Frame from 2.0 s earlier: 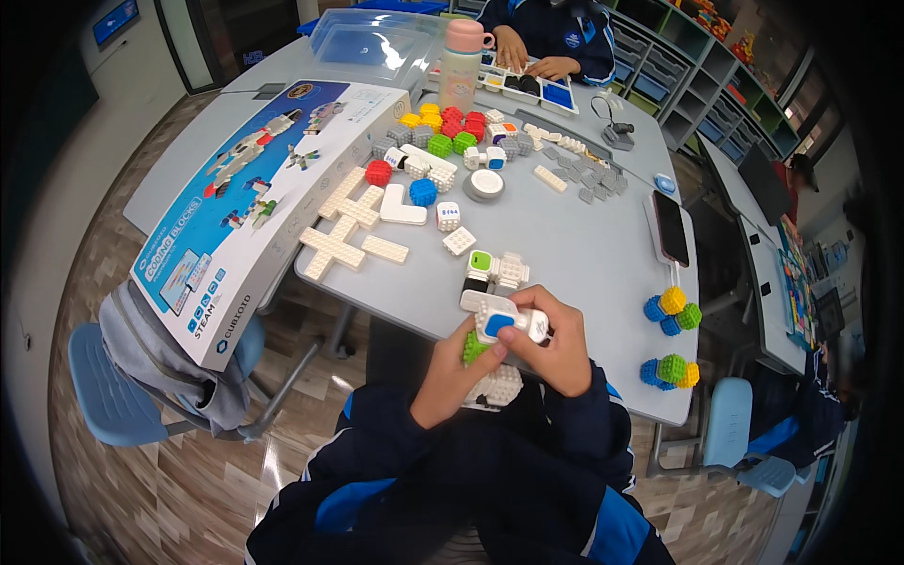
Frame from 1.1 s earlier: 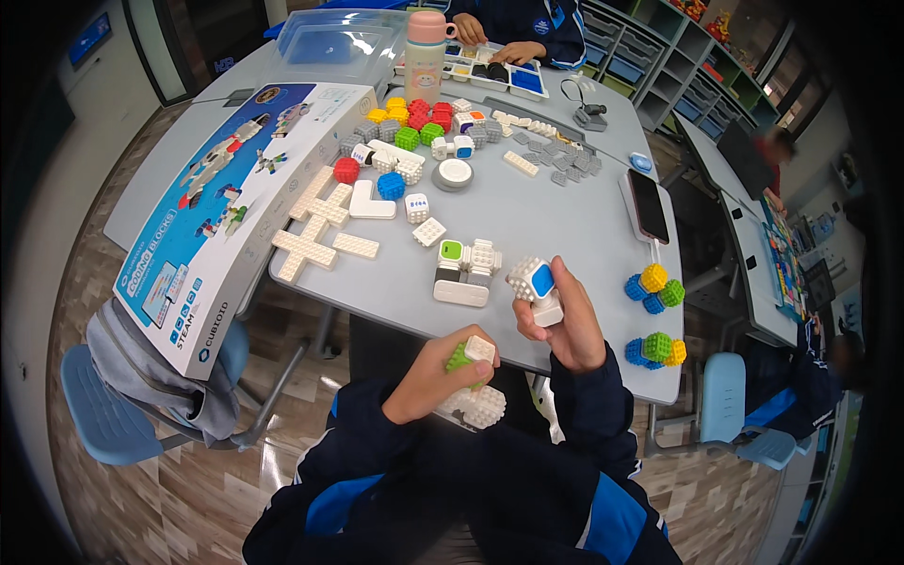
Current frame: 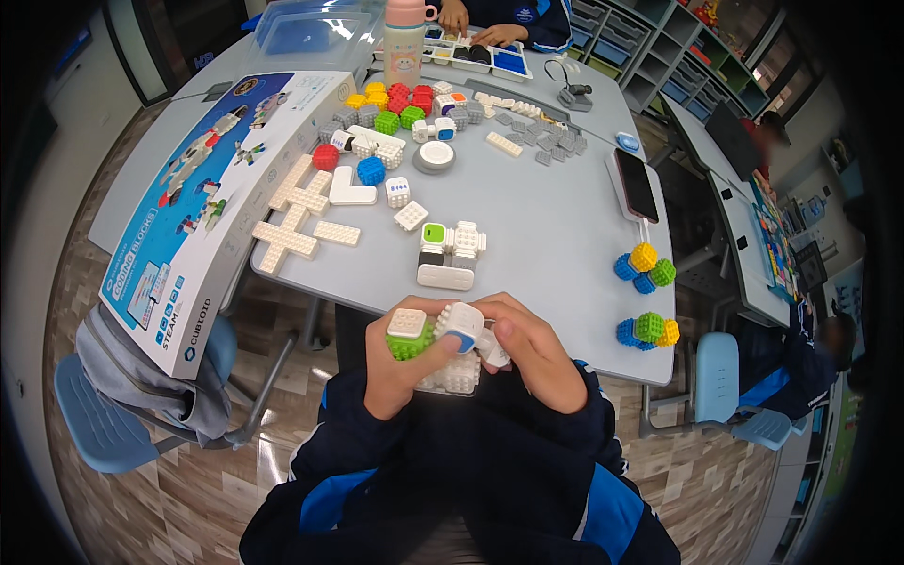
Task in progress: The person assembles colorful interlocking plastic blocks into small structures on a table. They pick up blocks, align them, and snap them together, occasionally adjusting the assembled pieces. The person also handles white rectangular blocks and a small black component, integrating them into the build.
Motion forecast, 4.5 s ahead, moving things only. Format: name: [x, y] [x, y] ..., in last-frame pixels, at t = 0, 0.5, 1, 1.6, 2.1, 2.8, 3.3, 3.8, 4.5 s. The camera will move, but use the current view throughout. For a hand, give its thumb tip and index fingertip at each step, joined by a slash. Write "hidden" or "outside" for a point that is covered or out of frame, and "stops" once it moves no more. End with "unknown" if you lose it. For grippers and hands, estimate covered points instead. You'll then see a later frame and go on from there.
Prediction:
white motor block with blue face: [470, 332] [470, 335] [465, 332] [469, 333] [468, 332] [510, 260] [506, 150] [475, 136] hidden
green studded block: [410, 340] [399, 347] [396, 339] [400, 343] [401, 346] [411, 333] [397, 331] [403, 328] [394, 326]
white double studded block: [452, 373] [449, 377] [444, 373] [448, 374] [450, 371] [454, 367] [443, 364] [449, 363] [437, 357]
small white square connector: [407, 323] [395, 330] [391, 323] [397, 326] [396, 329] [408, 317] [393, 313] [400, 311] [391, 311]
left hand: [455, 342]/[449, 310] [446, 348]/[431, 324] [441, 336]/[427, 326] [447, 343]/[433, 325] [451, 347]/[432, 324] [452, 329]/[446, 317] [432, 320]/[431, 315] [441, 323]/[436, 316] [430, 317]/[427, 311]
right hand: [503, 313]/[466, 312] [486, 369]/[483, 319] [480, 359]/[486, 313] [484, 366]/[485, 319] [487, 362]/[482, 317] [527, 274]/[519, 252] [497, 166]/[514, 161] [470, 156]/[490, 149] [443, 140]/[433, 122]

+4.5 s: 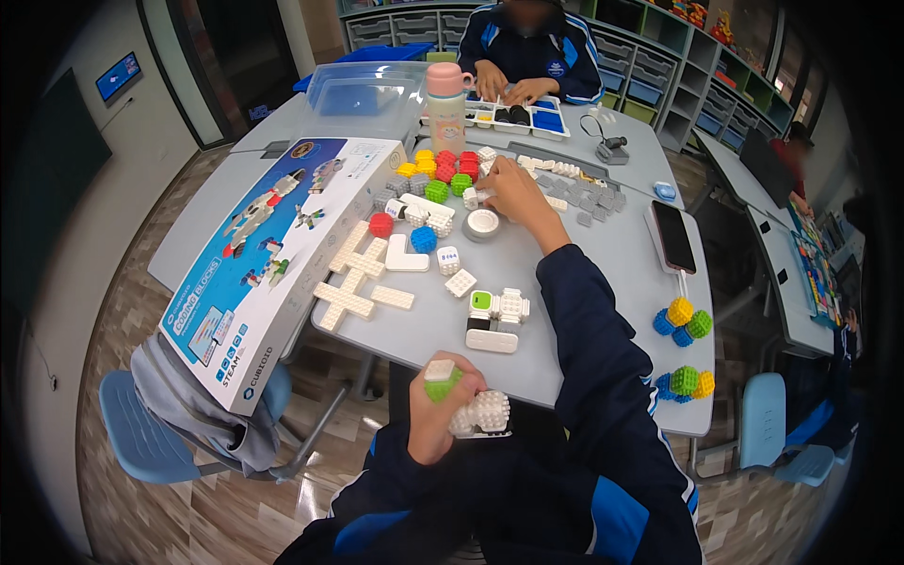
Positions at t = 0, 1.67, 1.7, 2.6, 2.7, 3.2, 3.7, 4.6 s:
green studded block: [442, 384] [451, 384] [451, 384] [450, 384] [450, 385] [445, 377] [425, 401] [399, 382]
white double studded block: [480, 412] [487, 416] [486, 416] [486, 414] [486, 415] [481, 407] [457, 419] [439, 426]
white motor block with blue face: [477, 196] [510, 194] stops
round white and gray wheel: [482, 223] [473, 222] [471, 222] [479, 203] stops
small white square connector: [439, 370] [449, 370] [447, 370] [447, 370] [447, 371] [439, 363] [416, 378] [441, 234]
left hand: [474, 377]/[472, 371] [482, 379]/[480, 372] [481, 379]/[480, 372] [482, 380]/[478, 372] [483, 380]/[479, 372] [433, 369]/[472, 361] [360, 397]/[425, 342] [384, 395]/[435, 387]
right hand: [490, 205]/[480, 188] [483, 242]/[488, 209] [482, 240]/[487, 208] [477, 214]/[478, 198] [479, 215]/[479, 197] [472, 216]/[479, 196] [406, 411]/[426, 370] [442, 216]/[448, 253]

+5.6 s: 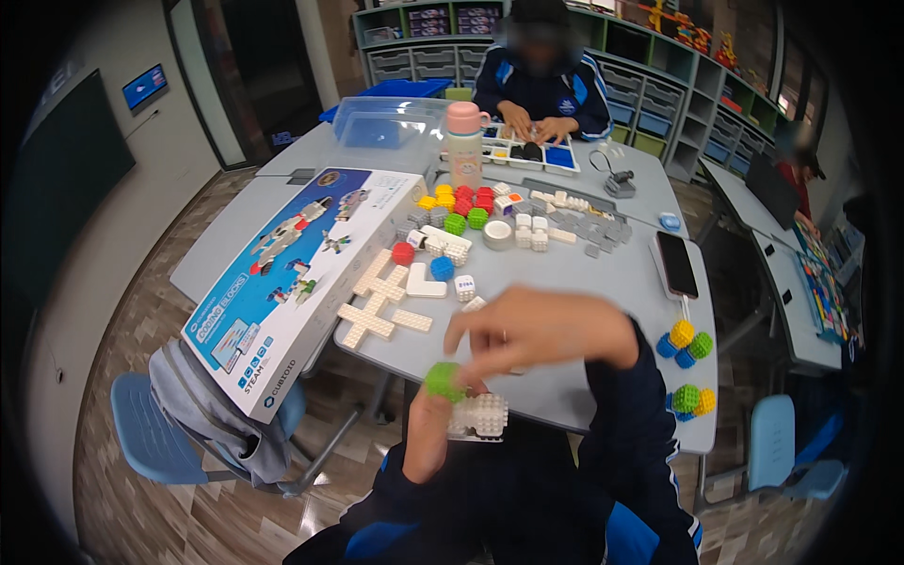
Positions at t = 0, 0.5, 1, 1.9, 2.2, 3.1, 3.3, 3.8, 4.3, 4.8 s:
green studded block: [445, 381] [427, 381] [411, 454] [442, 434] [439, 410] [432, 343] [444, 318] [583, 228] [577, 195] [498, 321]
white double studded block: [477, 415] [465, 429] [439, 495] [437, 470] [431, 467] [415, 381] [394, 375] [419, 383] [459, 369] [459, 335]
small white square connector: hidden hidden hidden hidden hidden [403, 349] [414, 315] [580, 209] hidden hidden
left hand: [435, 390]/[467, 373] [404, 413]/[448, 370] [425, 471]/[414, 438] [381, 443]/[410, 430] [345, 436]/[408, 414] [375, 376]/[382, 365] [353, 354]/[380, 347] [368, 357]/[407, 355] [422, 350]/[440, 344] [425, 343]/[427, 327]
right hand: [467, 366]/[470, 341] [419, 410]/[439, 366] [390, 474]/[408, 436] [416, 460]/[427, 423] [416, 464]/[419, 424] [413, 364]/[414, 345] [419, 315]/[425, 331] [576, 205]/[571, 216] [561, 171]/[550, 184] [473, 368]/[484, 328]

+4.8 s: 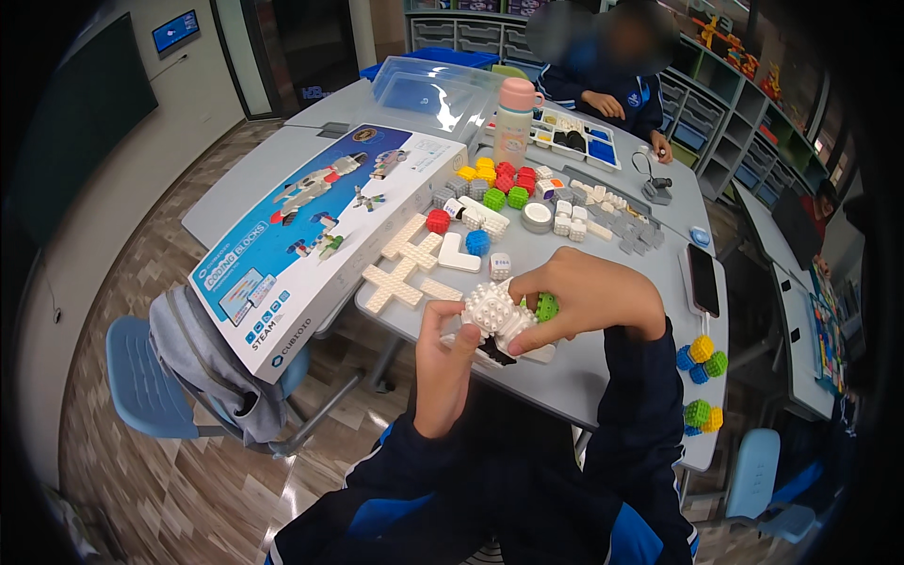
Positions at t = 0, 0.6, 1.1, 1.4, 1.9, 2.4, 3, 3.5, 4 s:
green studded block: [542, 307] [546, 304] [549, 351] [540, 354] [530, 355] [538, 348] [557, 351] [563, 367] [562, 348]
white double studded block: [499, 315] [493, 308] [525, 354] [519, 355] [509, 359] [517, 347] [536, 338] [543, 376] [539, 352]
flat white rounded plate: [459, 339] [458, 328] [484, 342] [481, 340] [468, 329] [442, 316] stops
small gray block piece: hidden hidden hidden hidden hidden [495, 324] [511, 309] [502, 360] [492, 341]
small black block piece: [493, 349] [482, 339] [496, 369] [493, 367] [490, 360] [487, 354] [493, 340] [499, 354] [504, 367]
left hand: [464, 318]/[464, 302] [466, 329]/[463, 301] [492, 356]/[480, 333] [492, 356]/[481, 336] [476, 329]/[466, 320] [462, 325]/[436, 306] [470, 334]/[455, 311] [518, 363]/[518, 358] [501, 340]/[486, 327]
right hand: [513, 352]/[523, 311] [513, 348]/[515, 316] [515, 369]/[516, 339] [510, 371]/[516, 338] [503, 364]/[512, 334] [505, 358]/[514, 331] [527, 338]/[519, 328] [527, 380]/[523, 370] [525, 359]/[528, 341]

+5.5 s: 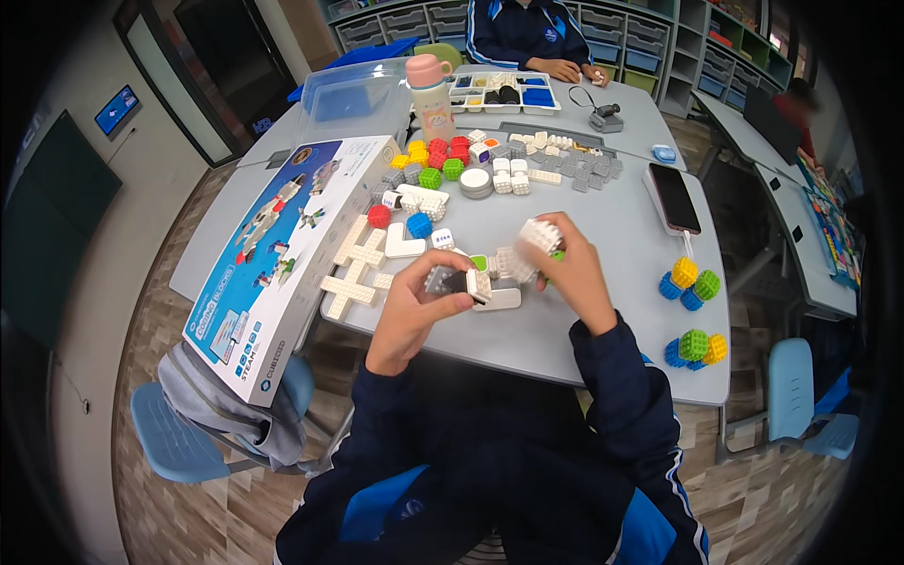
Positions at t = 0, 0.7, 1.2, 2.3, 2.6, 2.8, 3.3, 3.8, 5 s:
green studded block: [558, 253] [523, 301] [512, 319] [507, 331] [502, 336] [492, 342] [500, 332] [517, 313] [541, 188]
white double studded block: [530, 247] [560, 262] stops
small gray block piece: [436, 281] hidden hidden hidden hidden hidden [420, 304] hidden [450, 229]
small black block piece: [456, 282] [471, 310] [473, 322] [472, 323] [469, 322] [460, 327] [440, 296] [467, 203] [484, 201]
small white square connector: [479, 285] [489, 303] [489, 310] [484, 308] [480, 310] [472, 318] [487, 310] [490, 290] hidden
left hand: [475, 303]/[466, 269] [492, 329]/[478, 299] [496, 335]/[478, 312] [494, 334]/[474, 309] [488, 335]/[469, 310] [477, 337]/[461, 314] [463, 304]/[439, 288] [475, 217]/[472, 200] [462, 296]/[456, 275]
right hand: [523, 249]/[531, 233] [491, 317]/[513, 319] [481, 318]/[500, 323] [482, 312]/[490, 327] [479, 310]/[484, 328] [470, 317]/[476, 334] [492, 294]/[477, 325] [500, 273]/[481, 300] [525, 172]/[525, 173]

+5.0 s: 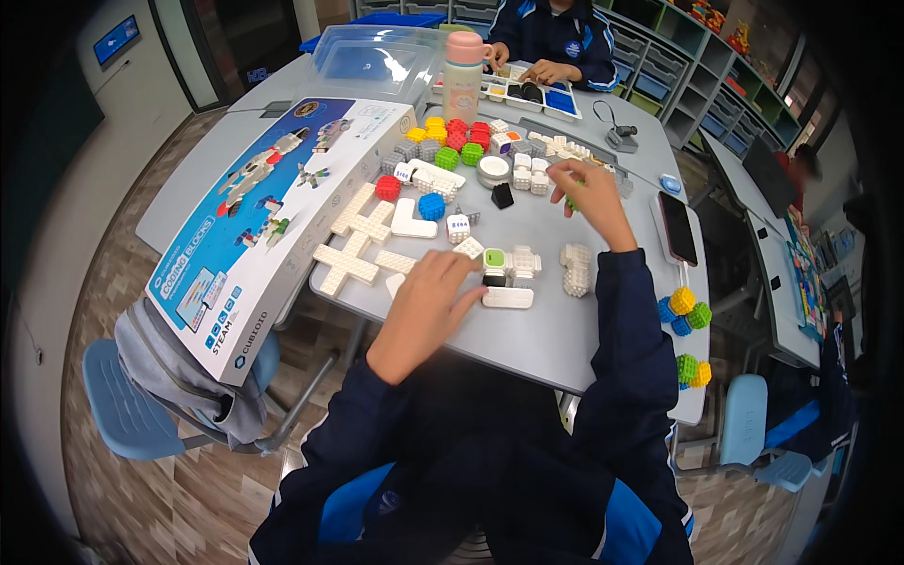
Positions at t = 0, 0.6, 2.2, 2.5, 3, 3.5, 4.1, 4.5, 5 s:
green studded block: [572, 195] [564, 238] [486, 204] stops
white block assembly with green face: [510, 266] [510, 266] [506, 276] [513, 298] [523, 345] [543, 326] stops
flat white rounded plate: [507, 298] [507, 298] [497, 308] [477, 311] [485, 332] [486, 280] [471, 300] [396, 310] hidden
left hand: [476, 289]/[474, 267] [457, 270]/[465, 248] [484, 291]/[462, 264] [482, 313]/[481, 299] [490, 354]/[488, 316] [473, 293]/[479, 262] [462, 317]/[468, 293] [389, 330]/[391, 305] [397, 308]/[425, 290]
right hand: [553, 174]/[549, 175] [574, 208]/[538, 206] [503, 285]/[498, 241] [504, 320]/[509, 264] [507, 354]/[522, 318] [542, 319]/[539, 302] stops

